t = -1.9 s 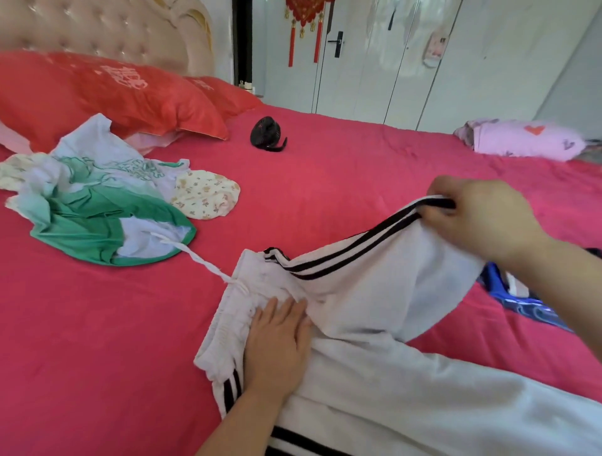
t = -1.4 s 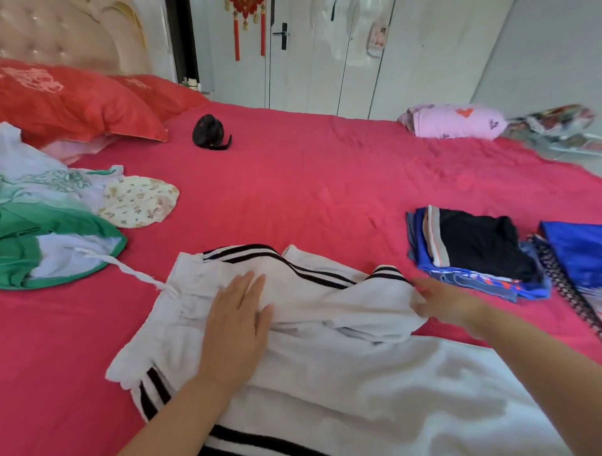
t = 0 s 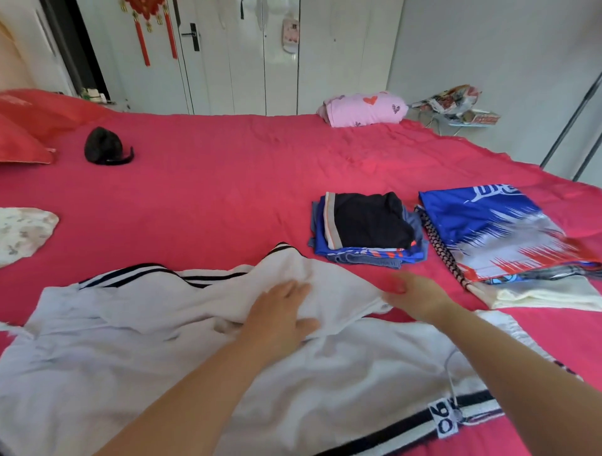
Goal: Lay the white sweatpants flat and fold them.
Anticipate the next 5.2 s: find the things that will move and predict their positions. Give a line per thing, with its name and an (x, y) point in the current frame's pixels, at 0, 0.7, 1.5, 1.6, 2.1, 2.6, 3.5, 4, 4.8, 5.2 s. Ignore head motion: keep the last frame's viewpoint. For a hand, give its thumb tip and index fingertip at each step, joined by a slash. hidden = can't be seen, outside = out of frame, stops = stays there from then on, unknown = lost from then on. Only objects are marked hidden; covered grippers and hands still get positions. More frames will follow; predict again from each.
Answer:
white sweatpants with black stripes: (273, 353) (281, 355) (287, 352) (288, 350) (293, 336) (296, 322) (256, 397) (282, 396) (224, 424) (196, 435)
left hand: (314, 310)/(310, 274) (302, 307)/(301, 290) (356, 328)/(348, 297) (362, 320)/(347, 289) (293, 272)/(297, 249) (279, 228)/(278, 225) outside/(337, 432) (165, 386)/(171, 344) outside outside/(15, 384)
right hand: (385, 296)/(387, 279) (328, 294)/(314, 287) (445, 307)/(455, 290) (460, 290)/(463, 272) (429, 288)/(428, 270) (451, 255)/(467, 245) (513, 375)/(487, 347) (289, 395)/(282, 367) outside (162, 439)/(168, 442)

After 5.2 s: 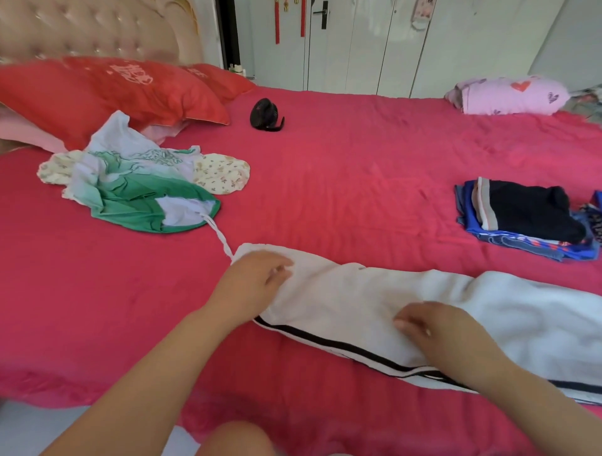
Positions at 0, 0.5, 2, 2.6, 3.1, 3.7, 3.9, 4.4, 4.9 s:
white sweatpants with black stripes: (423, 320) (418, 321) (390, 293) (372, 293) (471, 311) (492, 319) (487, 316) (389, 293) (452, 319)
left hand: (294, 268)/(295, 260) (293, 252)/(271, 251) (225, 241)/(219, 239) (222, 223)/(214, 211) (423, 286)/(424, 269) (364, 288)/(343, 252) (350, 275)/(343, 247) (282, 235)/(273, 193) (506, 283)/(483, 239)
right hand: (394, 317)/(390, 322) (389, 272)/(390, 267) (352, 316)/(343, 285) (346, 298)/(342, 281) (446, 280)/(431, 271) (443, 315)/(429, 290) (442, 316)/(422, 287) (348, 287)/(347, 270) (532, 283)/(503, 289)

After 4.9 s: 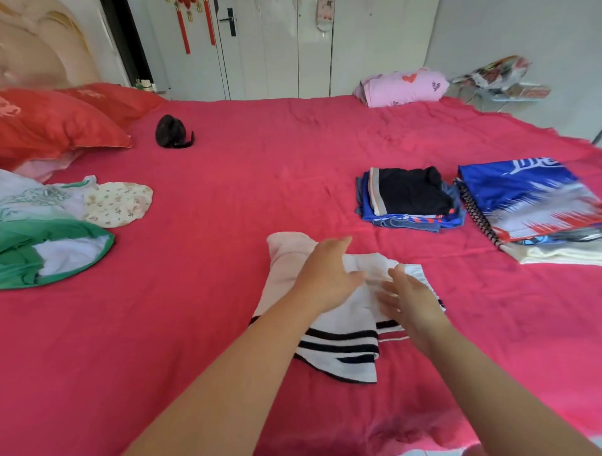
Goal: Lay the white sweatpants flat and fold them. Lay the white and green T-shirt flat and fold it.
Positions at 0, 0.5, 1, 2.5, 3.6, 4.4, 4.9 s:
white sweatpants with black stripes: (334, 310) (334, 303) (360, 294) (405, 165) (409, 193) hidden hidden
white and green T-shirt: (45, 230) (45, 230) (45, 230) (45, 230) (45, 230) (45, 230) (22, 230)
left hand: (365, 268)/(348, 232) (295, 282)/(283, 256) (338, 286)/(328, 260) (375, 146)/(349, 129) (402, 194)/(398, 183) (167, 243)/(160, 229) (60, 264)/(72, 268)
right hand: (393, 262)/(375, 272) (358, 289)/(358, 261) (386, 280)/(386, 257) (434, 163)/(442, 135) (408, 192)/(406, 183) (187, 251)/(182, 229) (130, 274)/(136, 270)

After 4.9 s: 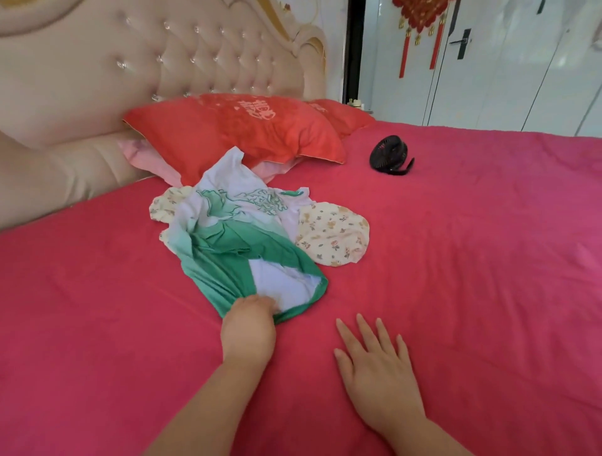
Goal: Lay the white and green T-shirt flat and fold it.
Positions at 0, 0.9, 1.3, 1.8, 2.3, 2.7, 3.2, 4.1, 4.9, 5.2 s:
white and green T-shirt: (243, 237) outside hidden hidden hidden hidden hidden outside outside outside
right hand: (337, 359)/(336, 342) outside unknown

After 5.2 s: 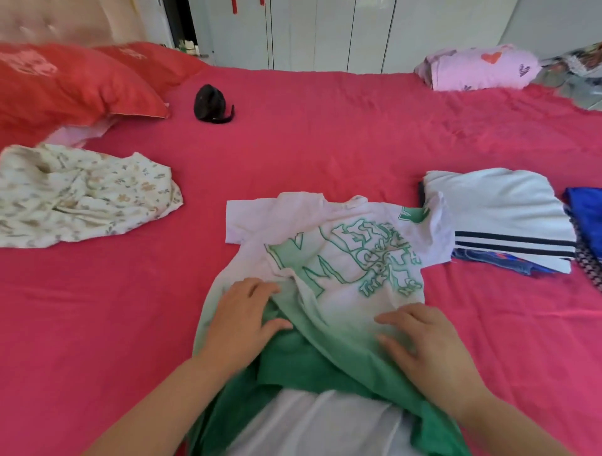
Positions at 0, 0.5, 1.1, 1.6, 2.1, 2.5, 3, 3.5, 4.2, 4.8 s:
white and green T-shirt: (320, 315) (322, 334) (338, 376) (329, 358) (325, 319) (331, 297) (318, 306) (314, 324) (310, 353) (310, 349)
left hand: (296, 320)/(278, 293) (249, 395)/(258, 363) outside (271, 433)/(272, 375) (247, 270)/(243, 272) (237, 224)/(229, 226) (222, 236)/(198, 232) (204, 318)/(201, 323) (155, 394)/(147, 413) (103, 423)/(106, 404)
right hand: (380, 336)/(375, 323) (436, 418)/(406, 371) outside (402, 439)/(394, 387) (352, 338)/(345, 318) (324, 288)/(321, 298) (366, 293)/(362, 286) (404, 376)/(394, 354) outside/(419, 452) outside/(477, 435)

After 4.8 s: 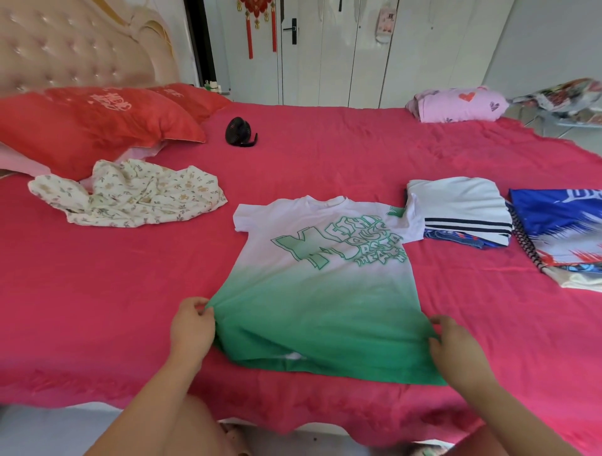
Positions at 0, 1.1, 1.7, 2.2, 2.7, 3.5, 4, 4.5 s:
white and green T-shirt: (326, 282) (336, 288) (336, 296) (330, 286) (330, 286) (324, 260) (315, 257) (316, 257)
left hand: (206, 309)/(204, 303) (244, 365)/(232, 350) (206, 367)/(223, 353) (238, 335)/(243, 326) (364, 278)/(363, 253) (399, 233)/(389, 233) (367, 207)/(364, 203) (359, 222)/(354, 211)
right hand: (438, 345)/(431, 324) (377, 352)/(367, 328) (347, 369)/(334, 340) (371, 360)/(366, 330) (396, 302)/(392, 295) (408, 229)/(409, 233) (384, 242)/(372, 223) (379, 227)/(368, 228)

